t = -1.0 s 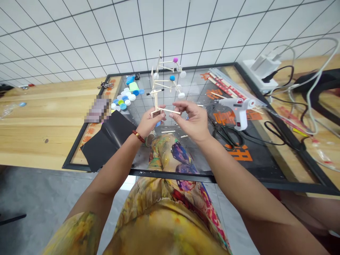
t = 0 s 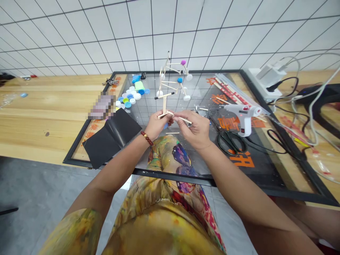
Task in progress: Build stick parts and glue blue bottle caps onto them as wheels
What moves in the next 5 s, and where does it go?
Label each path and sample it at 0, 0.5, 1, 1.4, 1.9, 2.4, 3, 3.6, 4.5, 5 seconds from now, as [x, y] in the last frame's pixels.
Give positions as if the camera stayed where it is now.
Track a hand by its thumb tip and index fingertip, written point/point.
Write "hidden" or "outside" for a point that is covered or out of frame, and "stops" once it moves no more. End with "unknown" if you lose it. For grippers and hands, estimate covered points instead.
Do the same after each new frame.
wooden stick frame with blue cap wheel: [165, 110] [166, 111] [166, 111] [168, 112] [164, 110] [157, 106] [163, 110] [165, 111] [162, 108] [162, 110]
long thin wooden stick: hidden hidden hidden hidden hidden [192, 127] [194, 105] [182, 112] [185, 110] [184, 109]
left hand: [176, 112]/[172, 114] [179, 116]/[174, 115] [176, 112]/[175, 112] [177, 115]/[177, 115] [174, 112]/[174, 111] [164, 108]/[165, 105] [175, 112]/[173, 111] [177, 112]/[175, 115] [167, 111]/[167, 111] [171, 111]/[171, 111]
right hand: [176, 119]/[171, 117] [175, 119]/[170, 116] [174, 119]/[169, 117] [173, 120]/[169, 118] [171, 123]/[175, 105] [196, 121]/[194, 120] [186, 110]/[188, 105] [180, 114]/[177, 110] [184, 111]/[183, 109] [186, 109]/[185, 111]

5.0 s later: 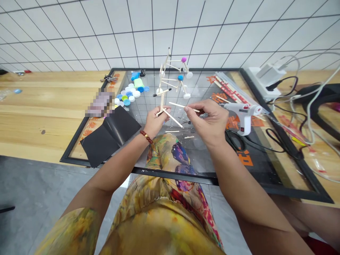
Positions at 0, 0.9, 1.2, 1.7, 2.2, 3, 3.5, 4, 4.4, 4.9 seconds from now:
long thin wooden stick: [184, 107] [178, 112] [178, 112] [178, 112] [176, 112] [177, 113] [178, 112] stops
right hand: [187, 107]/[185, 109] [180, 112]/[180, 115] [179, 112]/[178, 116] [175, 114]/[177, 114] [177, 114]/[176, 115] [177, 114]/[176, 116] [177, 114]/[177, 115] [179, 113]/[177, 115] [179, 112]/[178, 116] [180, 110]/[180, 117]

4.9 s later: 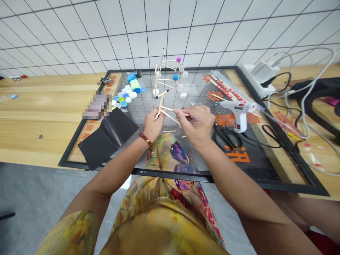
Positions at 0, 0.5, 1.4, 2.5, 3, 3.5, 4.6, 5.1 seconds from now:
long thin wooden stick: [175, 110] [172, 112] [170, 113] [173, 111] [173, 110] [175, 108] [180, 113] [178, 117]
left hand: [165, 109]/[167, 112] [163, 109]/[165, 110] [161, 107]/[163, 104] [165, 109]/[166, 104] [165, 110]/[166, 104] [166, 112]/[165, 98] [158, 100]/[159, 101] [168, 107]/[167, 106]
right hand: [176, 110]/[176, 117] [173, 112]/[173, 118] [169, 116]/[170, 117] [176, 111]/[174, 114] [175, 112]/[172, 114] [178, 108]/[176, 110] [170, 114]/[175, 110] [169, 115]/[172, 118]

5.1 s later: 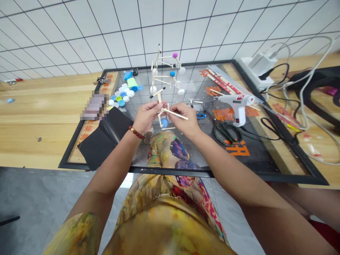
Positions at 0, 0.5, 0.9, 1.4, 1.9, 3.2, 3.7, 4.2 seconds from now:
wooden stick frame with blue cap wheel: [161, 108] [155, 105] [157, 105] [156, 105] [154, 103] [153, 102] [150, 102] [150, 102]
long thin wooden stick: [176, 114] [183, 102] [183, 101] [181, 103] [185, 101] [187, 101] [184, 103] [181, 105]
left hand: [165, 104]/[165, 103] [157, 99]/[158, 99] [160, 102]/[160, 100] [159, 101]/[159, 100] [155, 99]/[155, 98] [155, 99]/[156, 98] [151, 97]/[153, 96] [152, 97]/[152, 96]
right hand: [168, 112]/[170, 115] [171, 106]/[173, 106] [171, 106]/[173, 106] [169, 107]/[171, 107] [174, 104]/[178, 97] [176, 103]/[178, 107] [173, 107]/[175, 109] [170, 110]/[173, 111]

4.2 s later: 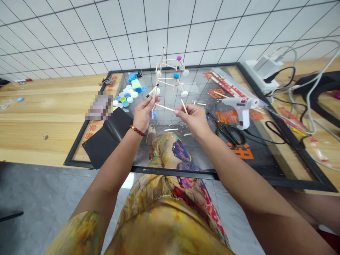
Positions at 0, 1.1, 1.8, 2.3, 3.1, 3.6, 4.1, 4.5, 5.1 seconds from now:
wooden stick frame with blue cap wheel: [154, 103] [156, 104] [156, 104] [156, 105] [160, 112] [167, 117] [167, 116] [166, 114] [164, 113]
long thin wooden stick: [184, 107] [182, 108] [182, 109] [194, 96] [189, 100] [182, 107] [177, 112] [178, 109] [184, 107]
left hand: [156, 98]/[156, 97] [158, 101]/[155, 99] [158, 101]/[156, 99] [157, 100]/[157, 98] [159, 102]/[162, 102] [167, 107]/[172, 107] [167, 108]/[171, 107] [167, 108]/[170, 104] [167, 107]/[169, 105]
right hand: [174, 112]/[176, 112] [177, 112]/[176, 113] [176, 112]/[175, 111] [194, 100]/[188, 98] [184, 109]/[181, 98] [180, 109]/[176, 108] [176, 113]/[170, 114] [176, 112]/[173, 111] [178, 109]/[180, 107]

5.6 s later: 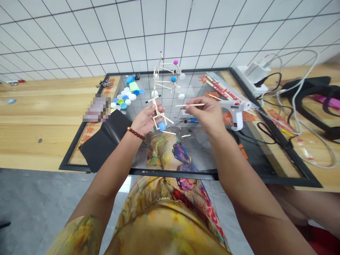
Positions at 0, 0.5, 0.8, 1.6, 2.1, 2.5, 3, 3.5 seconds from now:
wooden stick frame with blue cap wheel: [158, 115] [149, 107] [148, 107] [159, 113] [162, 115] stops
long thin wooden stick: [190, 105] hidden hidden [229, 106] stops
white hot glue gun: [236, 109] [236, 109] [235, 106] [191, 112] stops
left hand: [156, 105]/[160, 104] [142, 97]/[144, 92] [143, 95]/[144, 90] [158, 104]/[161, 102] [162, 106]/[166, 104] stops
right hand: [183, 108]/[185, 106] [256, 85]/[287, 69] [219, 112]/[230, 108] [180, 121]/[190, 120] [181, 121]/[189, 119] [179, 121]/[192, 121] stops

